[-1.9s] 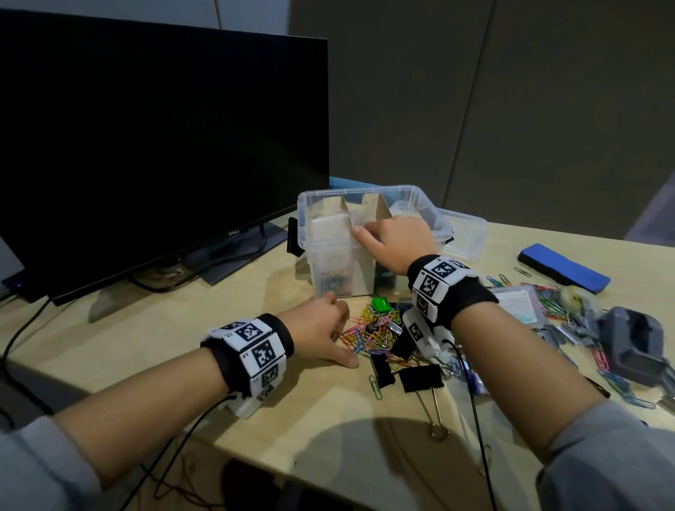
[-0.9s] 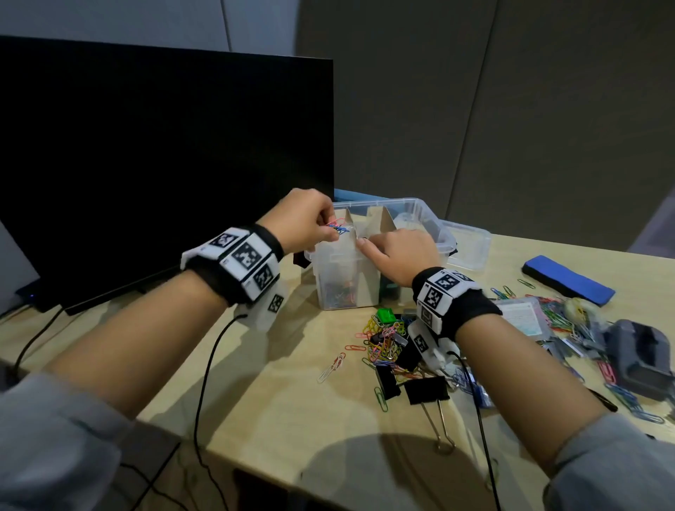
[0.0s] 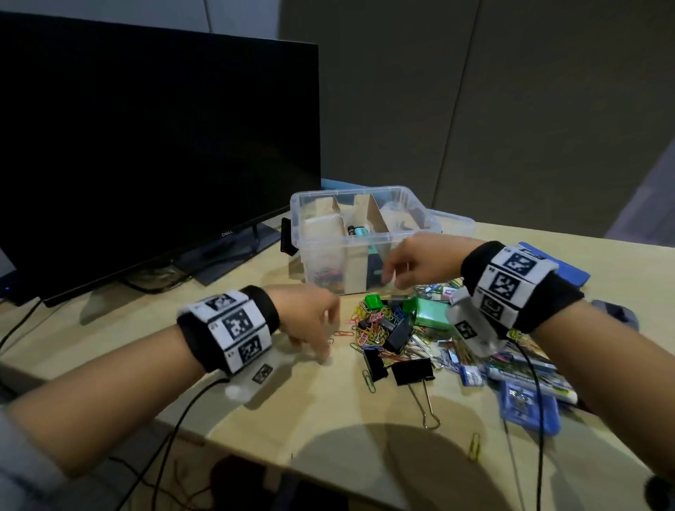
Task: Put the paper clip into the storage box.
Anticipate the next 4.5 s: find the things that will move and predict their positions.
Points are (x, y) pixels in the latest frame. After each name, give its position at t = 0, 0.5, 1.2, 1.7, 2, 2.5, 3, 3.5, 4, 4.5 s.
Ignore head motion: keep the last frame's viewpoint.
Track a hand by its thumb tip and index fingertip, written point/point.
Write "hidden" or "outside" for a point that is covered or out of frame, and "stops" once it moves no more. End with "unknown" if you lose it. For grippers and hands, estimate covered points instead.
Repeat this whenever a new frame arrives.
red paper clip: (343, 333) (343, 333) (332, 269) (323, 220) hidden hidden hidden hidden hidden hidden
paper clip: hidden hidden (389, 291) (370, 228) (337, 212) (345, 229) hidden hidden hidden hidden
yellow and red paper clips: hidden hidden hidden hidden hidden hidden hidden hidden (351, 299) (304, 230)
pink paper clip: hidden hidden hidden hidden hidden hidden hidden hidden (387, 271) (340, 196)
left hand: (329, 358)/(332, 326) (330, 353)/(343, 320) (346, 322)/(345, 326) (321, 218)/(320, 218) (317, 218)/(320, 220) (321, 266)/(316, 258) (350, 365)/(328, 333) (363, 337)/(355, 326) (342, 305)/(341, 300) (301, 237)/(296, 233)
right hand: (392, 281)/(384, 281) (398, 321)/(382, 301) (396, 287)/(393, 286) (374, 222)/(372, 221) (342, 202)/(339, 202) (344, 216)/(338, 218) (392, 305)/(381, 298) (386, 306)/(383, 308) (391, 276)/(397, 275) (337, 199)/(341, 200)

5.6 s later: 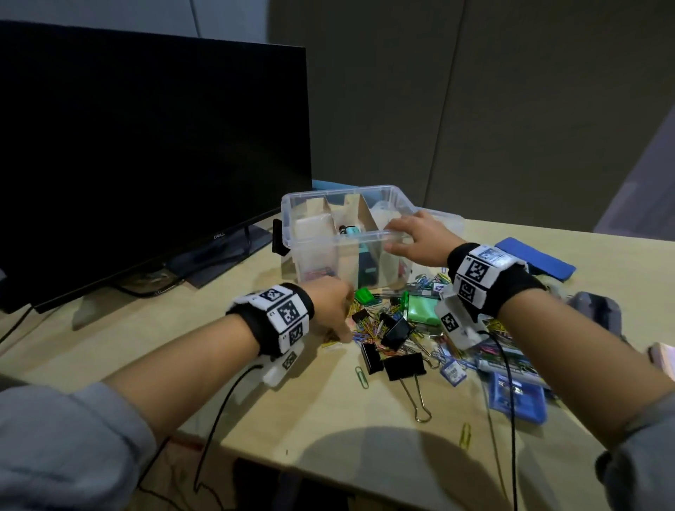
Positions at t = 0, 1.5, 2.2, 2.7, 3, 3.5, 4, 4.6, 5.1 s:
small bunch of paper clips: hidden hidden hidden (361, 328) (356, 314) (318, 207) hidden hidden hidden
left hand: (351, 338)/(349, 301) (312, 227)/(313, 218) (351, 368)/(324, 323) (360, 339)/(355, 322) (349, 319)/(350, 310) (317, 212)/(315, 205) (349, 237)/(345, 236) (329, 346)/(330, 302) (329, 324)/(336, 319)

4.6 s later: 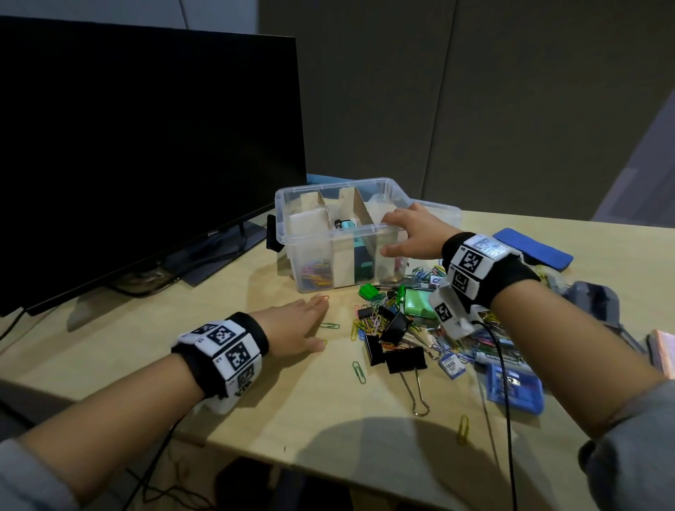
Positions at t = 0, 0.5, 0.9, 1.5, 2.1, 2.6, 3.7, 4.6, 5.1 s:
small black binder clip: (365, 313) (365, 313) (365, 313) (365, 313) (365, 313) (365, 313) hidden (346, 253) (341, 223)
red and green paper clips: (329, 326) (335, 324) (334, 324) (348, 325) (323, 211) hidden hidden hidden hidden
left hand: (326, 341)/(326, 297) (325, 319)/(333, 315) (315, 343)/(320, 314) (343, 326)/(343, 323) (320, 212)/(322, 207) (342, 252)/(332, 250) (353, 322)/(369, 318) (335, 250)/(337, 246) (337, 219)/(339, 214)
right hand: (379, 246)/(379, 232) (379, 246)/(378, 230) (379, 245)/(378, 230) (380, 246)/(379, 230) (379, 247)/(379, 231) (379, 246)/(379, 230) (381, 247)/(380, 230) (380, 247)/(379, 229) (339, 224)/(340, 220)

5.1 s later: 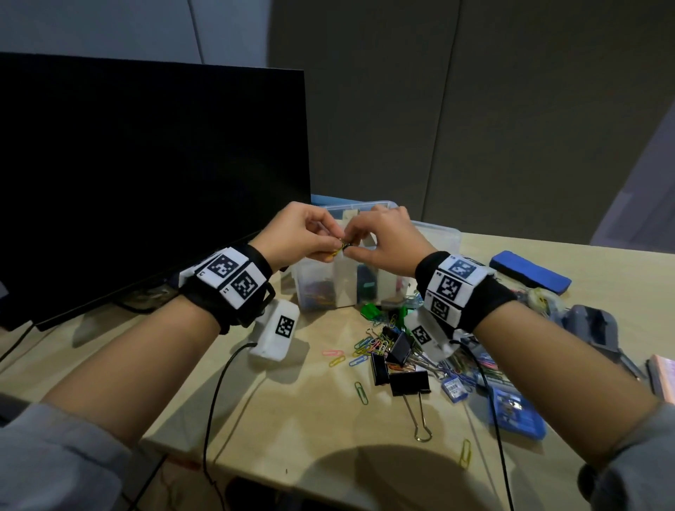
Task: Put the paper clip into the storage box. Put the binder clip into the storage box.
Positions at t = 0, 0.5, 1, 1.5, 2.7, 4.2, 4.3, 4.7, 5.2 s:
large black binder clip: (400, 350) (400, 350) (400, 350) (400, 350) (400, 350) (408, 273) (403, 251) (368, 209) (360, 213)
small black binder clip: (346, 245) (330, 229) (315, 213) (308, 225) hidden hidden hidden hidden hidden
small black binder clip: hidden hidden hidden hidden hidden (367, 306) (355, 285) (291, 212) hidden
left hand: (342, 242)/(344, 237) (322, 228)/(322, 217) (313, 195)/(312, 195) (302, 212)/(299, 209) (384, 337)/(385, 331) (371, 321)/(372, 306) (359, 299)/(361, 285) (299, 217)/(294, 209) (322, 198)/(309, 194)
right hand: (343, 246)/(344, 242) (351, 226)/(349, 225) (354, 234)/(358, 232) (372, 270)/(367, 245) (399, 259)/(389, 232) (412, 288)/(411, 268) (403, 271)/(403, 254) (359, 226)/(371, 215) (351, 226)/(364, 220)

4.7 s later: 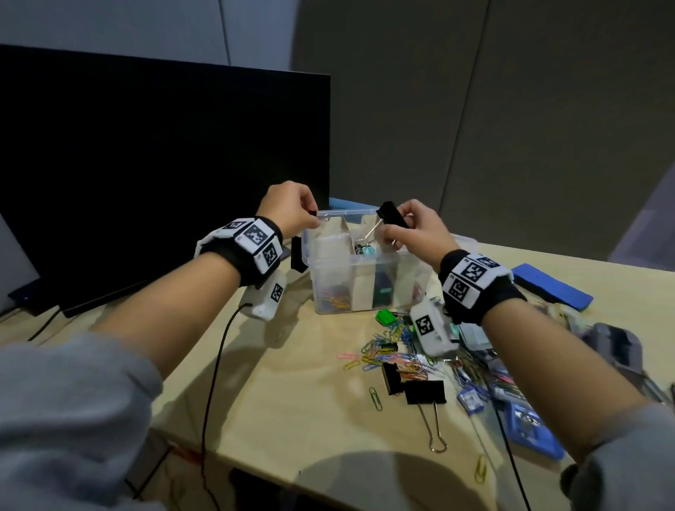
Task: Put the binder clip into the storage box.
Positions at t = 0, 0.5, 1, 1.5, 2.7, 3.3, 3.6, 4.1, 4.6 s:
large black binder clip: (424, 393) (424, 393) (424, 393) (424, 393) (424, 393) (403, 379) (396, 329) (402, 307) (404, 301)
medium black binder clip: (392, 378) (392, 378) (392, 378) (392, 378) (392, 371) (378, 358) (371, 352) (371, 354) (374, 345)
large black binder clip: (391, 215) (383, 219) (386, 211) (323, 221) hidden hidden hidden hidden hidden
left hand: (320, 219)/(317, 211) (344, 202)/(331, 197) (367, 215)/(364, 218) (324, 203)/(321, 199) (413, 392)/(408, 358) (402, 370)/(405, 364) (388, 330)/(386, 324) (385, 344)/(381, 324) (379, 366)/(378, 337)
right hand: (380, 231)/(392, 221) (372, 231)/(385, 226) (377, 217)/(383, 221) (377, 235)/(379, 236) (430, 318)/(421, 304) (434, 341)/(421, 315) (421, 335)/(407, 312) (406, 293)/(401, 289) (410, 285)/(404, 282)

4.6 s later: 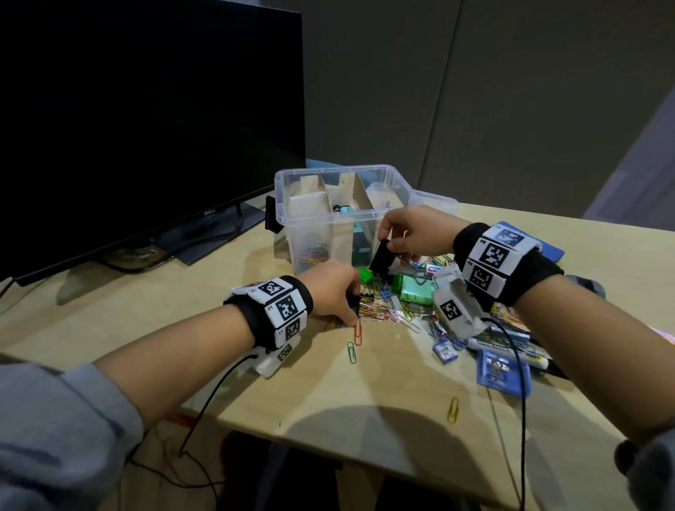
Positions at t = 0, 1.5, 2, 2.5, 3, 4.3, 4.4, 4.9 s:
large black binder clip: (383, 258) (343, 195) (349, 184) (355, 174) (305, 181) hidden hidden hidden
medium black binder clip: (353, 303) (299, 185) hidden hidden hidden hidden hidden hidden
left hand: (358, 323)/(357, 295) (304, 175)/(299, 164) (354, 204)/(353, 167) (350, 161)/(343, 162) (301, 174)/(302, 167) (329, 190)/(297, 175) (326, 193)/(298, 175) (322, 194)/(302, 185)
right hand: (388, 242)/(382, 240) (359, 183)/(356, 178) (363, 178)/(356, 178) (362, 169)/(354, 180) (346, 196)/(343, 194) (381, 247)/(386, 252) (381, 258)/(388, 257) (385, 280)/(383, 265)

